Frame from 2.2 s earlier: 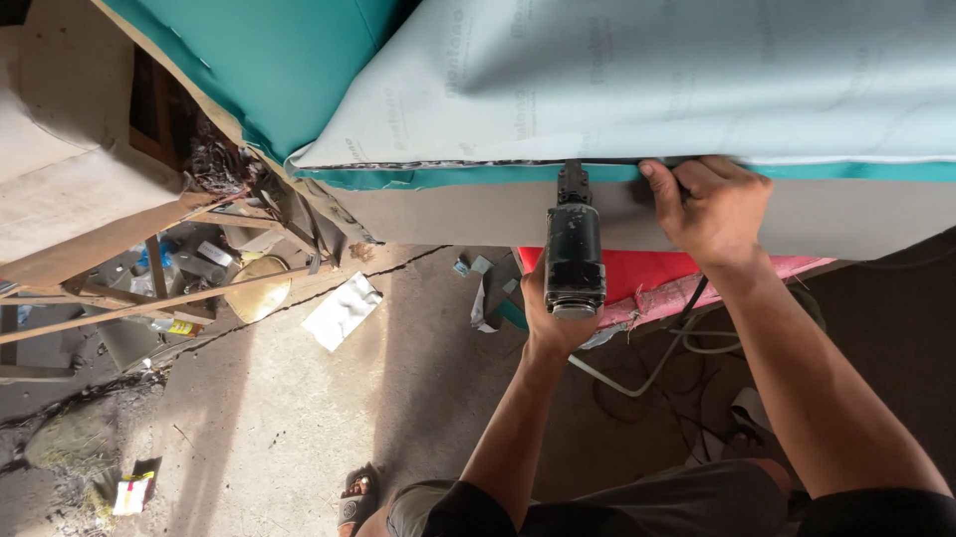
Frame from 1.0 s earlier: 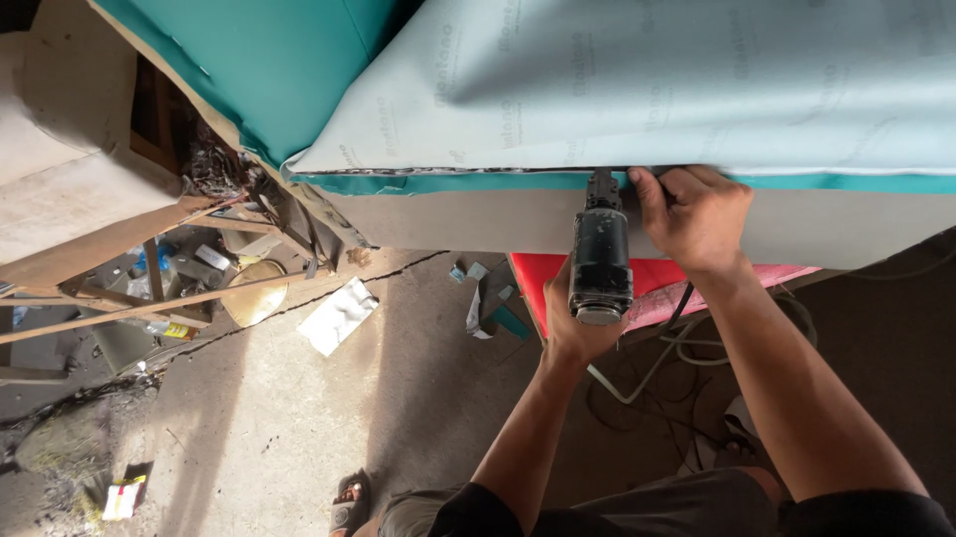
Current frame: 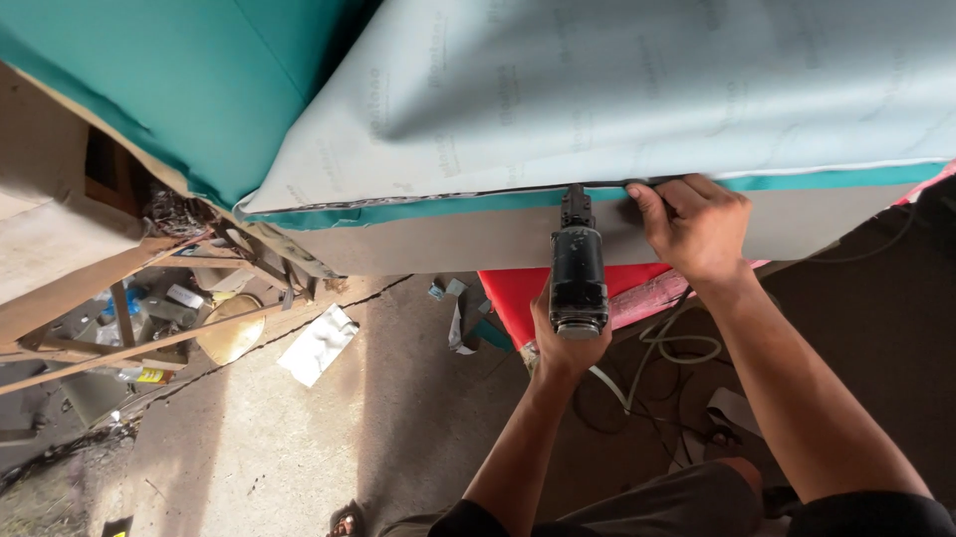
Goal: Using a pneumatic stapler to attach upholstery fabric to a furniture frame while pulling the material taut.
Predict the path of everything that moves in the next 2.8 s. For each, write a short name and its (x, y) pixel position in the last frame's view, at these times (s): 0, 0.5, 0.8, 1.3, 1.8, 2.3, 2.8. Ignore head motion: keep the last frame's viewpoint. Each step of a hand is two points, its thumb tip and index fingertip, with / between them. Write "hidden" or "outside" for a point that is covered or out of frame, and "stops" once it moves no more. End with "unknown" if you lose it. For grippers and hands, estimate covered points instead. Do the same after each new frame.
black pneumatic stapler: (577, 268) (618, 284) (638, 280) (658, 269) (640, 270) (699, 273) (747, 260)
thin black tack strip: (606, 183) (645, 180) (652, 196) (627, 184) (693, 182) (670, 184) (689, 178)
left hand: (592, 296)/(582, 291) (635, 310)/(624, 302) (652, 295)/(640, 283) (673, 297)/(662, 286) (663, 299)/(651, 295) (715, 303)/(706, 292) (758, 296)/(754, 278)
right hand: (633, 187)/(658, 209) (670, 183)/(701, 213) (672, 182)/(707, 217) (672, 182)/(705, 216) (744, 179)/(772, 199) (760, 170)/(785, 201) (764, 169)/(788, 198)

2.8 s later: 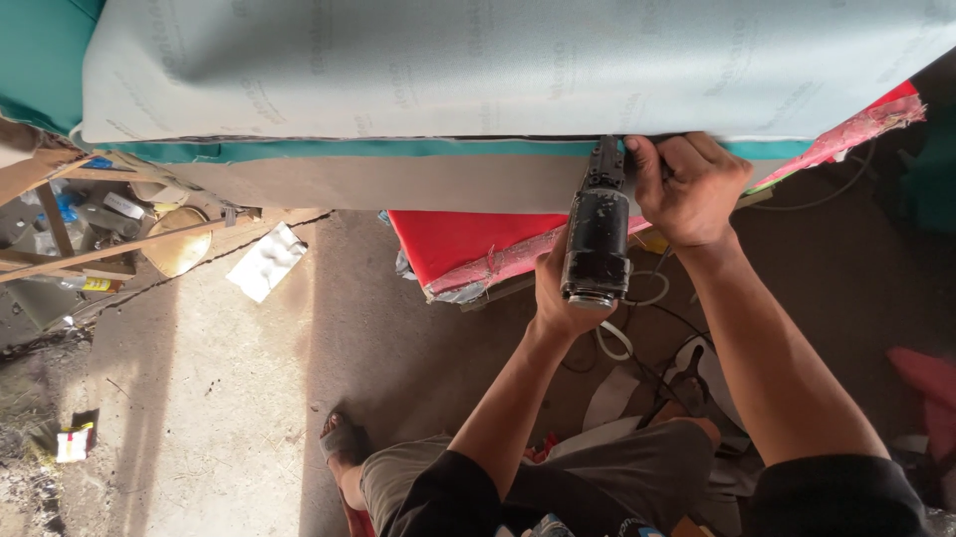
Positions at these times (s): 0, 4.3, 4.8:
black pneumatic stapler: (597, 233) (492, 222) (476, 222)
thin black tack strip: (565, 137) (540, 138) (540, 138)
left hand: (603, 269)/(599, 251) (507, 250)/(481, 206) (493, 250)/(471, 212)

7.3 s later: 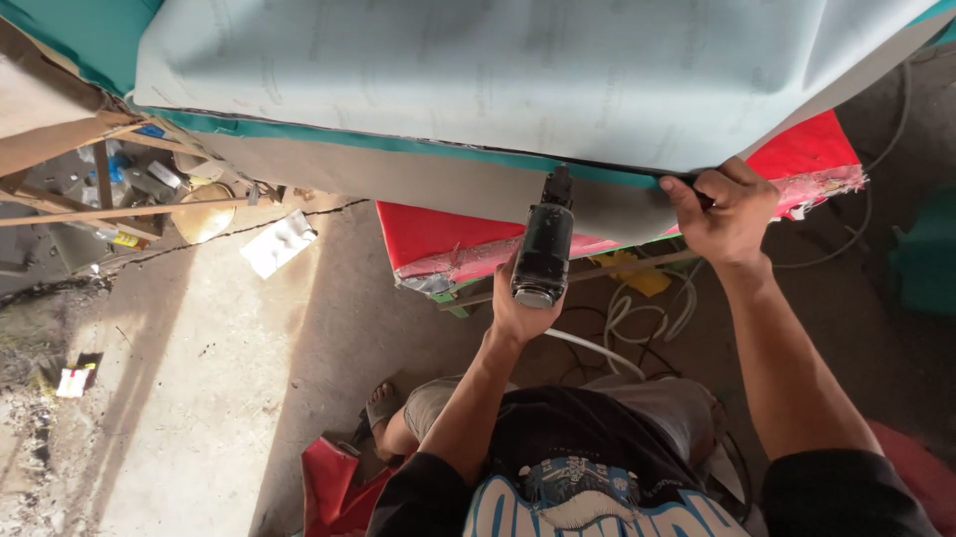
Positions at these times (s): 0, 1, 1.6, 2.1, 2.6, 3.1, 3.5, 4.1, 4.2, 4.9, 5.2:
black pneumatic stapler: (545, 245) (593, 257) (631, 260) (652, 250) (667, 245) (676, 246) (639, 242) (633, 239) (625, 238) (592, 234) (587, 235)
thin black tack strip: (612, 167) (639, 173) (632, 167) (632, 164) (649, 159) (653, 158) (660, 161) (654, 159) (654, 160) (647, 161) (645, 160)
left hand: (563, 278)/(547, 247) (595, 288)/(589, 279) (630, 292)/(633, 278) (652, 287)/(648, 266) (666, 283)/(664, 263) (677, 285)/(679, 261) (644, 277)/(640, 254) (635, 277)/(630, 233) (625, 282)/(626, 246) (593, 270)/(595, 255) (592, 263)/(589, 254)
right hand: (664, 178)/(701, 203) (677, 182)/(711, 212) (686, 173)/(718, 208) (685, 172)/(716, 207) (702, 165)/(731, 196) (707, 166)/(727, 196) (689, 168)/(728, 193) stops

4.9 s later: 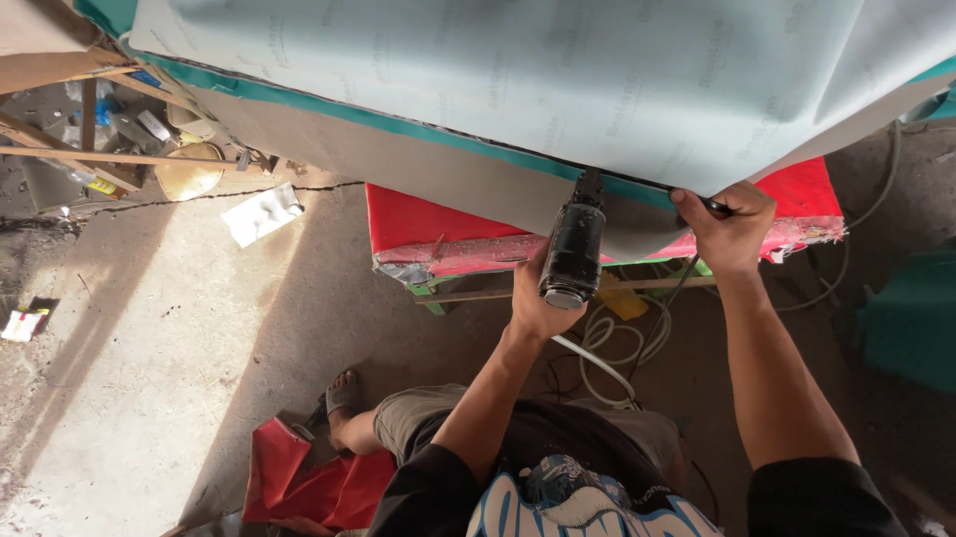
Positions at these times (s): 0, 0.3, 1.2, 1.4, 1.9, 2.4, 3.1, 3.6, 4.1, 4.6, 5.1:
black pneumatic stapler: (575, 246) (570, 246) (538, 238) (551, 282) (680, 401) (713, 355) (760, 371) (742, 384) (703, 266) (683, 249) (681, 283)
thin black tack strip: (639, 182) (638, 180) (633, 182) (643, 191) (723, 203) (734, 192) (745, 175) (731, 189) (727, 181) stops
left hand: (571, 282)/(575, 267) (571, 275)/(569, 265) (547, 271)/(542, 242) (548, 322)/(547, 303) (668, 423)/(653, 402) (707, 385)/(701, 348) (819, 392)/(770, 380) (777, 418)/(729, 375) (714, 303)/(696, 272) (687, 291)/(677, 264) (707, 310)/(678, 273)
right hand: (678, 192)/(714, 227) (680, 195)/(714, 228) (682, 194)/(729, 237) (683, 200)/(704, 230) (752, 230)/(777, 262) (768, 208)/(808, 233) (774, 173)/(829, 178) (768, 196)/(835, 208) (767, 183)/(829, 197) (772, 177)/(825, 190) (780, 182)/(840, 188)

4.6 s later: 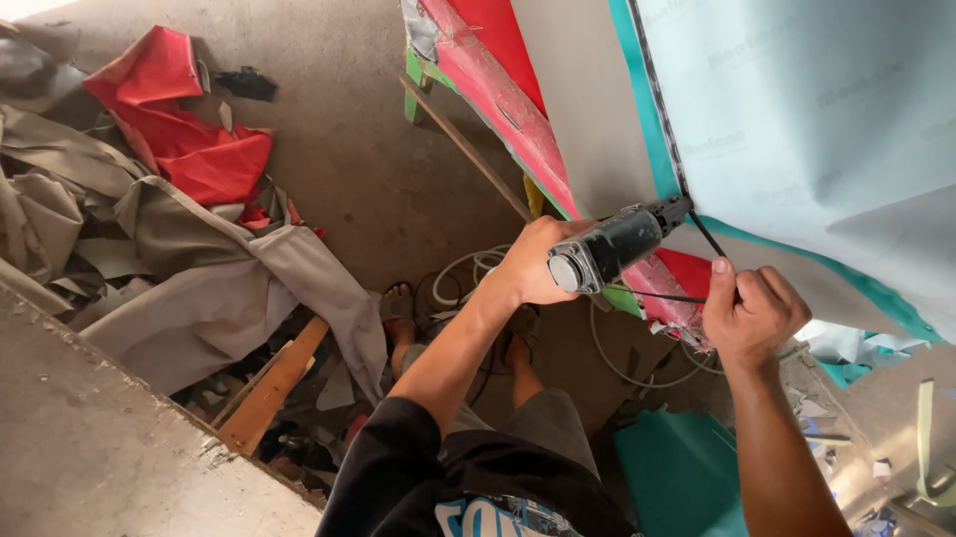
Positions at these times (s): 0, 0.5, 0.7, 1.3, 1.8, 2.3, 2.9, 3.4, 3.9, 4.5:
black pneumatic stapler: (615, 245) (586, 264) (577, 306) (666, 289) (681, 285) (688, 279) (674, 276) (670, 276) (671, 268) (677, 257)
thin black tack strip: (707, 234) (702, 236) (705, 227) (705, 216) (715, 225) (711, 217) (704, 199) (684, 188) (685, 179) (691, 171)
left hand: (583, 274)/(600, 250) (578, 298)/(593, 255) (595, 350)/(587, 327) (671, 329)/(654, 275) (683, 322)/(667, 270) (692, 313)/(667, 261) (680, 300)/(665, 264) (672, 305)/(661, 274) (669, 304)/(659, 267) (672, 294)/(665, 256)
right hand: (725, 262)/(737, 308) (726, 269)/(746, 315) (733, 252)/(746, 289) (734, 236)/(751, 276) (738, 244)/(748, 280) (732, 233)/(738, 270) (722, 212)/(720, 244) (721, 210)/(720, 243) (722, 202)/(720, 236) (724, 197)/(725, 230)

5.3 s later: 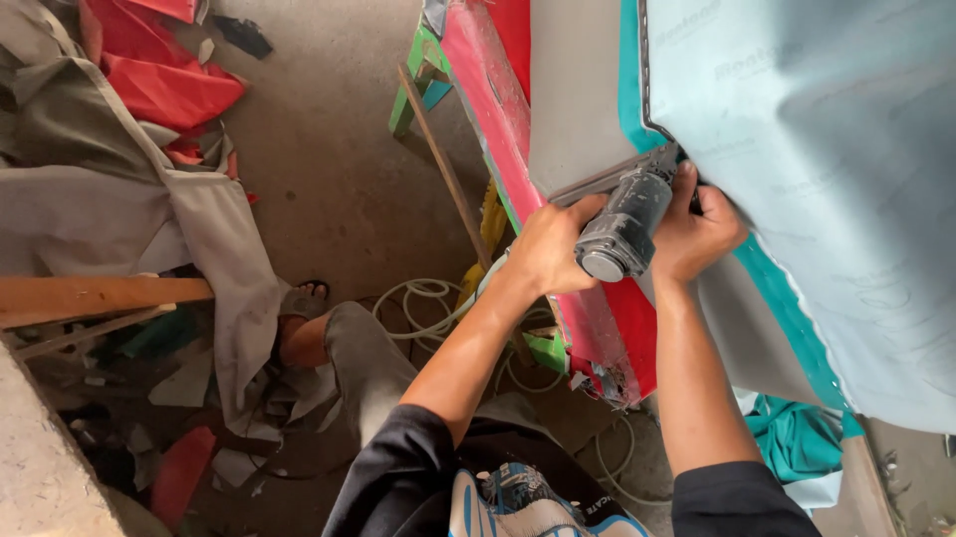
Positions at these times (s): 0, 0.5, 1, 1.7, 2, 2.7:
black pneumatic stapler: (626, 216) (625, 216) (604, 269) (658, 264) (661, 261) (664, 253)
thin black tack strip: (663, 133) (678, 160) (701, 183) (723, 232) (723, 233) (696, 169)
left hand: (610, 259)/(611, 214) (615, 255)/(615, 208) (598, 315)/(599, 250) (641, 300)/(649, 240) (645, 296)/(652, 237) (650, 297)/(651, 235)
right hand: (690, 165)/(680, 214) (696, 185)/(678, 212) (713, 200)/(702, 223) (723, 198)/(713, 242) stops

